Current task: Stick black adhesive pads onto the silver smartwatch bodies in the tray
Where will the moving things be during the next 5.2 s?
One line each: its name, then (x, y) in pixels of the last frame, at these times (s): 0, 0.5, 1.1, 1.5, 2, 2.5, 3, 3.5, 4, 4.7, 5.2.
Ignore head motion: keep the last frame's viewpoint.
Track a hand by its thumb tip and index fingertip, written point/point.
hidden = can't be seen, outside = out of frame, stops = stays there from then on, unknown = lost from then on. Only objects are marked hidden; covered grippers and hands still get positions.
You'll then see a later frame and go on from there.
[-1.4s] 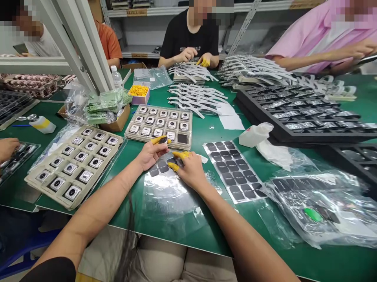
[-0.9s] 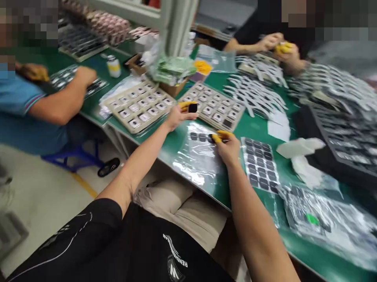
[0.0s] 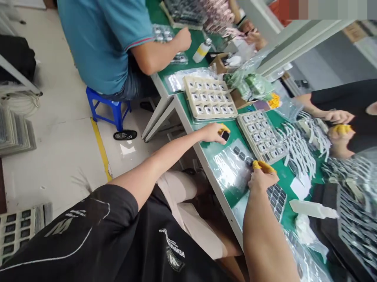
silver smartwatch body: (225, 136) (223, 131) (260, 144) (259, 146) (256, 159) (253, 160) (254, 160) (254, 159) (277, 147) (279, 152) (279, 152)
silver smartwatch body: (262, 146) (262, 146) (262, 146) (262, 146) (262, 146) (262, 146) (262, 146) (262, 146) (262, 146) (274, 140) (255, 155)
black adhesive pad: (249, 162) (253, 156) (261, 158) (278, 169) (271, 161) (263, 159) (259, 160) (254, 159) (277, 147) (279, 152) (279, 152)
left hand: (223, 144)/(229, 134) (229, 139)/(227, 128) (264, 151)/(260, 144) (262, 152)/(263, 147) (261, 165)/(260, 158) (257, 165)/(260, 160) (258, 165)/(261, 160) (257, 164)/(258, 160) (284, 157)/(286, 149) (293, 145)/(285, 142) (276, 163)/(271, 157)
right hand: (259, 158)/(259, 158) (261, 155)/(260, 156) (269, 160)/(266, 158) (287, 165)/(276, 168) (285, 161)/(275, 162) (276, 159)/(268, 162) (275, 159)/(268, 162) (270, 160)/(269, 161) (261, 159)/(255, 156) (274, 159)/(273, 155) (288, 163)/(280, 164)

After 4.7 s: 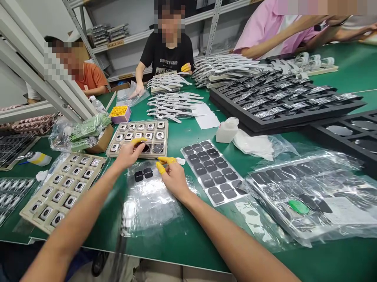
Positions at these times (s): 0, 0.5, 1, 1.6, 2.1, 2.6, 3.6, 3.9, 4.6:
silver smartwatch body: (146, 148) (149, 173) (152, 172) (154, 175) (130, 157) (138, 160) (154, 173) stops
small white wiping cloth: (180, 161) (180, 161) (172, 167) (162, 178) (167, 169) (172, 160) stops
left hand: (147, 149)/(148, 146) (153, 184)/(155, 169) (157, 181)/(157, 167) (157, 184)/(160, 169) (136, 162)/(137, 153) (144, 167)/(142, 155) (157, 181)/(158, 166) stops
right hand: (159, 167)/(156, 162) (157, 171)/(158, 175) (167, 165)/(167, 165) (155, 172)/(154, 171) (152, 175)/(153, 166) (152, 172)/(155, 168) (153, 169)/(158, 168) (152, 169)/(158, 168) (154, 170)/(161, 164)

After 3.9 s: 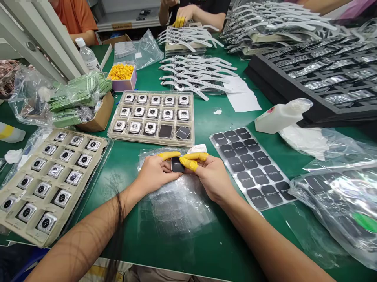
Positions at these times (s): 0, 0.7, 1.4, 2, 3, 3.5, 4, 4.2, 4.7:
silver smartwatch body: (177, 164) (179, 165) (168, 151) (167, 128) (165, 131) stops
silver smartwatch body: (151, 128) (151, 128) (151, 128) (151, 134) (153, 145) (169, 165) (171, 160) (172, 161) (169, 157)
black adhesive pad: (178, 164) (179, 165) (169, 151) (167, 143) (165, 131) stops
small white wiping cloth: (198, 149) (198, 149) (198, 149) (198, 149) (198, 149) (196, 153) (195, 157) (197, 153) (185, 154)
left hand: (182, 175)/(181, 156) (185, 179)/(181, 158) (180, 162)/(171, 141) (180, 131)/(180, 123) (158, 140)/(154, 130) (178, 182)/(177, 157) (179, 174)/(173, 153) (178, 175)/(174, 155) (175, 170)/(170, 153)
right hand: (181, 162)/(184, 158) (181, 162)/(186, 152) (185, 156)/(177, 158) (176, 164)/(171, 162) (176, 157)/(172, 153) (186, 165)/(182, 165) (197, 153)/(197, 149) (193, 155)/(191, 151) (185, 156)/(184, 152)

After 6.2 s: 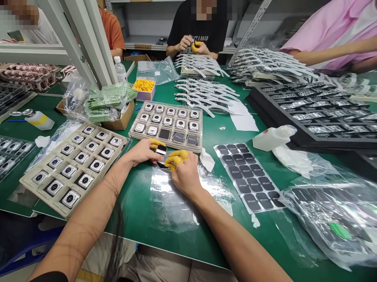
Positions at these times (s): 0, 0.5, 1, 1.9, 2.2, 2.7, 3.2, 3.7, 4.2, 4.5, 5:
silver smartwatch body: (161, 150) (162, 152) (186, 165) (187, 168) (187, 168) (187, 168) (177, 150) (166, 131) stops
silver smartwatch body: (152, 131) (152, 131) (152, 131) (152, 131) (152, 131) (152, 131) (152, 131) (150, 126) (158, 126) (158, 127) (186, 170)
black adhesive pad: (162, 164) (161, 165) (196, 163) (189, 167) (189, 167) (187, 167) (177, 150) (166, 131) stops
clear sheet of black adhesive pads: (247, 177) (247, 177) (247, 177) (247, 177) (247, 177) (247, 177) (247, 177) (240, 175) (284, 162) (204, 178) (174, 186)
left hand: (165, 161)/(165, 149) (164, 163)/(165, 149) (191, 174)/(188, 158) (194, 178)/(190, 163) (194, 178)/(190, 162) (193, 177)/(188, 161) (186, 160)/(178, 144) (152, 133)/(153, 127) (163, 126)/(162, 122) (167, 126)/(159, 116) (195, 184)/(195, 165)
right hand: (175, 164)/(167, 162) (172, 166)/(164, 166) (201, 160)/(199, 159) (195, 162)/(194, 163) (194, 162)/(194, 163) (188, 173)/(189, 157) (198, 160)/(201, 147) (238, 160)/(255, 162) (278, 151)/(271, 146) (214, 158)/(214, 150) (201, 170)/(199, 174)

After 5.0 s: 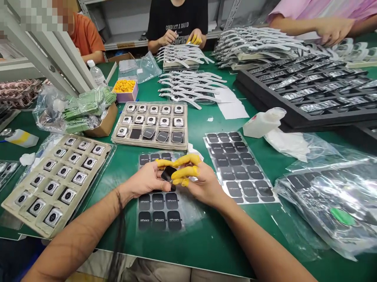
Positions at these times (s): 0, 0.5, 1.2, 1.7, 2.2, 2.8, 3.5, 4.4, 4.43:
silver smartwatch body: (168, 174) (167, 168) (164, 166) (170, 169) stops
small white wiping cloth: (195, 152) (194, 157) (169, 165) (214, 147) (174, 174) (172, 174) (190, 160) stops
left hand: (175, 190)/(179, 167) (174, 179)/(171, 161) (172, 179)/(172, 165) (175, 181)/(172, 162) (173, 180)/(172, 161) (172, 181)/(173, 163) (173, 179)/(172, 161) stops
right hand: (181, 174)/(179, 178) (197, 160)/(204, 154) (177, 162)/(176, 162) (219, 149)/(222, 149) (172, 170)/(164, 172) (172, 168)/(169, 168) (187, 213)/(183, 193) (177, 220)/(175, 197) (178, 219)/(176, 196)

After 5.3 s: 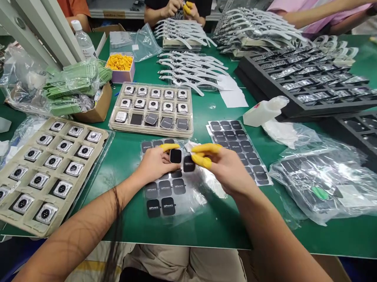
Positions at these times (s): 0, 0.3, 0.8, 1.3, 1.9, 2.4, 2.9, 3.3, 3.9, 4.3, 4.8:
silver smartwatch body: (176, 156) (176, 158) (177, 159) (177, 158) (174, 155) (135, 116) stops
silver smartwatch body: (121, 117) (121, 117) (121, 117) (121, 117) (121, 117) (121, 116) (120, 116) (176, 158) (172, 152) (168, 158) (175, 154)
black adhesive pad: (188, 163) (178, 158) (178, 159) (178, 158) (174, 155) (135, 116) stops
small white wiping cloth: (192, 146) (192, 146) (192, 146) (192, 146) (192, 146) (192, 146) (192, 146) (193, 146) (195, 146) (171, 157) (204, 158)
left hand: (181, 168)/(178, 149) (178, 168)/(179, 152) (179, 168)/(180, 151) (179, 168)/(181, 150) (183, 166)/(176, 148) (136, 127)/(134, 110) (121, 119)/(123, 116) (188, 167)/(178, 152) (183, 164)/(173, 145) (181, 169)/(179, 151) (183, 166)/(176, 147)
right hand: (195, 164)/(196, 159) (181, 153)/(182, 151) (181, 152)/(182, 151) (181, 152)/(181, 151) (183, 160)/(178, 146) (167, 175)/(162, 161) (169, 173)/(165, 161) (188, 162)/(182, 160) (193, 147)/(195, 140) (182, 158)/(176, 155) (187, 174)/(186, 165)

